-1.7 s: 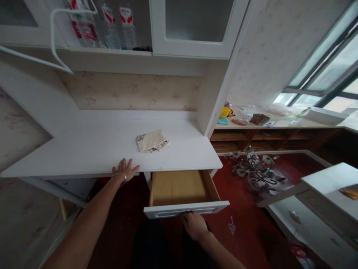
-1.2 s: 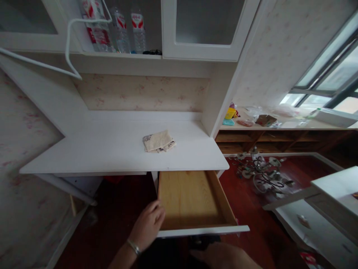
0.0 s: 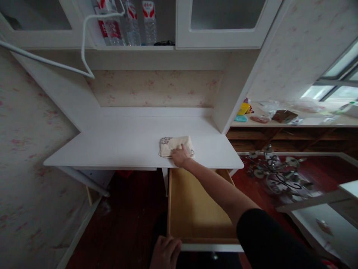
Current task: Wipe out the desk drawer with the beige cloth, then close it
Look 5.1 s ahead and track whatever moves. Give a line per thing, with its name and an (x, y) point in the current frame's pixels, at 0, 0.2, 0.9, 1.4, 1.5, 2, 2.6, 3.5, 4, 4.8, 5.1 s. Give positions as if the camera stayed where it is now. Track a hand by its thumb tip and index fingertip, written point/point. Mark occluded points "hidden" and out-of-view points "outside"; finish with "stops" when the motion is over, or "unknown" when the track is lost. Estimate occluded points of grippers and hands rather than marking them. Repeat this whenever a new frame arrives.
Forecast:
beige patterned cloth: (175, 151) (176, 153) (186, 175) (188, 187) (196, 185) (215, 212) (188, 218) hidden hidden (201, 184) (210, 191)
left hand: (179, 247)/(181, 245) (180, 253)/(182, 250) (180, 256)/(181, 260) (180, 256)/(181, 256) (180, 256)/(181, 254) (177, 254)/(180, 251) (177, 252)/(180, 251) (178, 252)/(182, 250) (178, 250)/(182, 252) (177, 249)/(181, 248) (177, 247)/(181, 251)

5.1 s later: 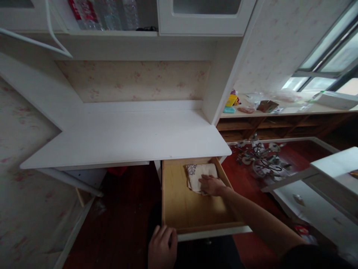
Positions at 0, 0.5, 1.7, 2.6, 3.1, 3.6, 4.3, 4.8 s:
beige patterned cloth: (201, 178) (193, 203) (203, 188) (181, 175) (203, 184) (196, 179) (186, 172) (184, 177)
left hand: (171, 229)/(175, 233) (179, 221)/(177, 232) (178, 221)/(176, 232) (178, 221)/(175, 232) (179, 221)/(176, 233) (178, 221)/(176, 232) (177, 220)/(176, 230) (179, 225)/(177, 237)
right hand: (204, 188)/(199, 180) (200, 216)/(192, 210) (208, 197)/(203, 193) (177, 182)/(176, 174) (209, 195)/(205, 192) unknown

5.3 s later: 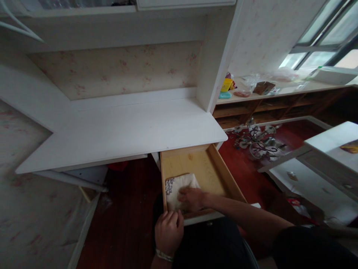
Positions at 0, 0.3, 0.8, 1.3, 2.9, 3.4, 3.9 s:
beige patterned cloth: (181, 172) (180, 176) (177, 171) (174, 170) (203, 199) (172, 191) hidden

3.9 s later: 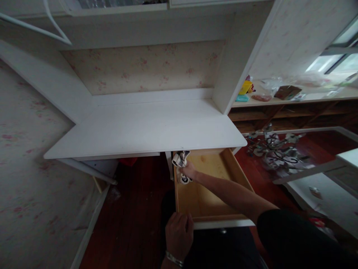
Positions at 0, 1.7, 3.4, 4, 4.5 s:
beige patterned cloth: hidden (230, 204) (194, 163) (223, 184) (211, 197)

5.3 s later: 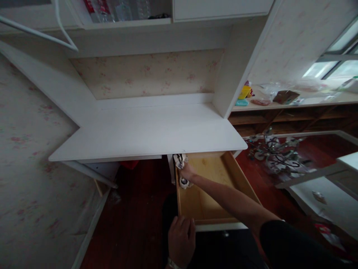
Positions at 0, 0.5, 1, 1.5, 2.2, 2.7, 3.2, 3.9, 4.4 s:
beige patterned cloth: (182, 169) (173, 201) (175, 170) (186, 214) (246, 201) (232, 181) (233, 191) (237, 210) (196, 219)
left hand: (189, 221)/(193, 227) (190, 231)/(195, 224) (190, 234)/(193, 223) (188, 221)/(188, 213) (205, 214)/(203, 214) (205, 214)/(203, 215) (204, 213)/(203, 214) (177, 206)/(175, 204) (165, 219)/(163, 217)
right hand: (182, 170)/(180, 168) (181, 209)/(174, 203) (180, 174)/(172, 169) (203, 222)/(191, 222) (265, 202)/(249, 194) (244, 185)/(232, 181) unknown

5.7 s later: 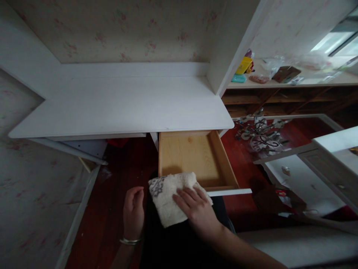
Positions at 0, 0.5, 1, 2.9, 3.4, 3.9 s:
beige patterned cloth: (175, 197) (242, 177) (249, 184) (207, 135) (160, 139) (199, 143)
wooden desk drawer with white front: (194, 162) (193, 164) (191, 150) (187, 135) stops
left hand: (142, 192)/(142, 190) (176, 200)/(182, 183) (173, 171)/(182, 163) (162, 120)/(162, 116) unknown
right hand: (183, 205)/(175, 197) (257, 193)/(253, 178) (251, 185)/(251, 184) (204, 130)/(209, 130) (158, 136)/(161, 134) (197, 140)/(201, 140)

